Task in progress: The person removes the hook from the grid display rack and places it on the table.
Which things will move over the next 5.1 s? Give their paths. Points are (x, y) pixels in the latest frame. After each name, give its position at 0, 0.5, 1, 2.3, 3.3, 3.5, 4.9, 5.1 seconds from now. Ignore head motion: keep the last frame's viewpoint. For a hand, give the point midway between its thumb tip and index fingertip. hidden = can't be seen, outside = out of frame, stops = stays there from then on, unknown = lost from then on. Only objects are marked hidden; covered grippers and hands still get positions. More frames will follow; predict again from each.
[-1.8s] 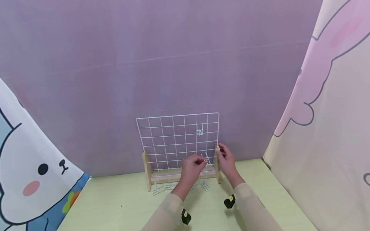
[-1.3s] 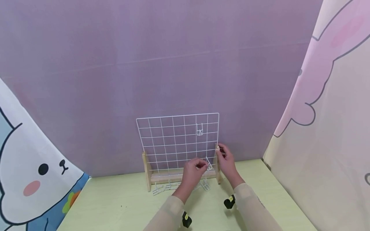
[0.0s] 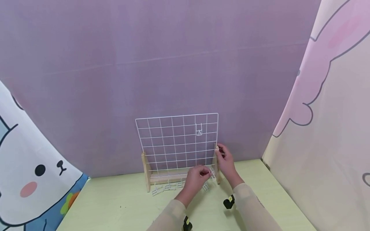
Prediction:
white wire hook: (212, 173) (212, 179) (212, 181) (211, 183) stops
left hand: (211, 175) (210, 176) (212, 178) (211, 179) (211, 180) (211, 179) (201, 149) (199, 142)

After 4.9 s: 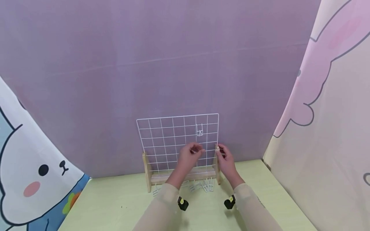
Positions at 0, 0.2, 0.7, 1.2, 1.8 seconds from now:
left hand: (202, 149) (200, 142) (201, 136) stops

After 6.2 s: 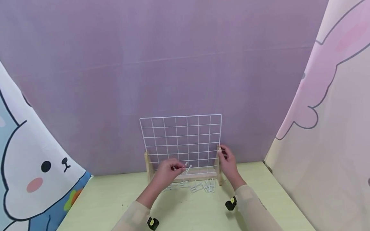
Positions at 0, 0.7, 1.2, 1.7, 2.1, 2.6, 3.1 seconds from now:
white wire hook: (187, 168) (187, 173) (185, 180) (186, 183) (187, 185) (187, 188) (188, 189)
left hand: (185, 169) (184, 175) (184, 179) (183, 184) (183, 186) (184, 189) (183, 190)

